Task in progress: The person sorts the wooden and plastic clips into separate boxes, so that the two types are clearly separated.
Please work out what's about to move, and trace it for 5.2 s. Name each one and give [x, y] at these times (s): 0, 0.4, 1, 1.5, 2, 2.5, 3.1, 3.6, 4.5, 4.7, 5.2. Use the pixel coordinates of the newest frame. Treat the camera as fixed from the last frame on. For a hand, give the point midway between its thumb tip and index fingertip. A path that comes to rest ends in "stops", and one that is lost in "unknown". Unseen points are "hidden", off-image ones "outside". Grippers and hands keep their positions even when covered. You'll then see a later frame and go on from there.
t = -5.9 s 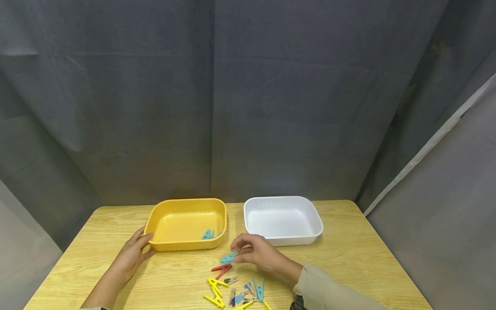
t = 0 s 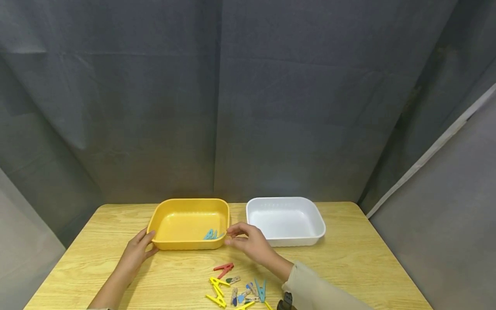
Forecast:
light blue plastic clothespin: [261, 292] [261, 292] [261, 292] [261, 292] [261, 292] [261, 292] [260, 290] [258, 282] [243, 258] [239, 253] [225, 241]
right hand: [234, 234] [240, 241] [249, 251] [259, 260] [264, 269] [267, 275] [271, 280] [271, 273] [257, 251] [252, 246] [240, 235]

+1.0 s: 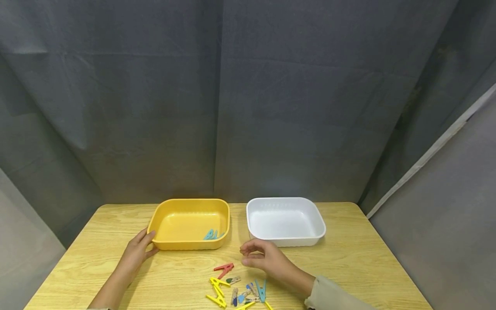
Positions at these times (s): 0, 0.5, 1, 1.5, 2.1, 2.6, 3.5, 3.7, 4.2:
light blue plastic clothespin: [262, 292] [262, 292] [262, 292] [261, 292] [260, 290] [258, 282] [243, 258] [239, 253] [226, 242]
right hand: [249, 252] [260, 261] [264, 269] [267, 276] [271, 280] [271, 273] [257, 251] [253, 246] [240, 235]

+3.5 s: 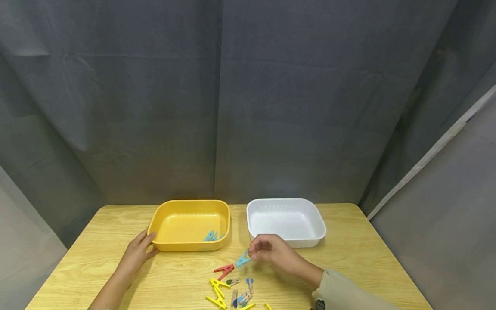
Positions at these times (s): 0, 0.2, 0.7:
light blue plastic clothespin: [243, 259] [239, 254] [226, 243]
right hand: [257, 252] [253, 248] [240, 236]

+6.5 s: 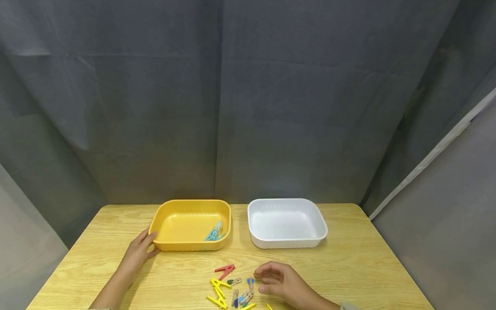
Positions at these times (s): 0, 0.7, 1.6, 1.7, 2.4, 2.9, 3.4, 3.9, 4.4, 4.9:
yellow plastic clothespin: [270, 307] [270, 307] [270, 307] [270, 307] [270, 307] [271, 292] [265, 273] [254, 259] [243, 247] [233, 240]
right hand: [264, 275] [273, 289] [276, 299] [275, 300] [276, 302] [275, 288] [268, 269] [258, 255] [248, 245] [239, 236]

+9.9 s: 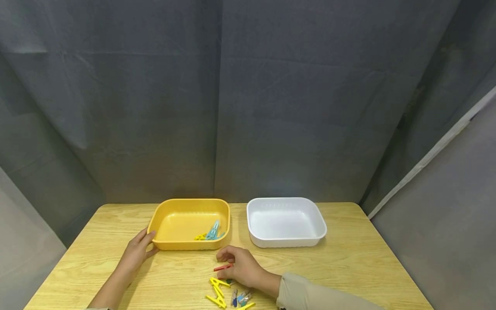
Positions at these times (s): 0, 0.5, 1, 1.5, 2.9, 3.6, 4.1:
red plastic clothespin: [224, 269] [225, 269] [226, 269] [225, 268] [223, 265] [220, 255] [218, 248]
right hand: [224, 263] [225, 266] [226, 268] [226, 267] [225, 263] [224, 254] [222, 247]

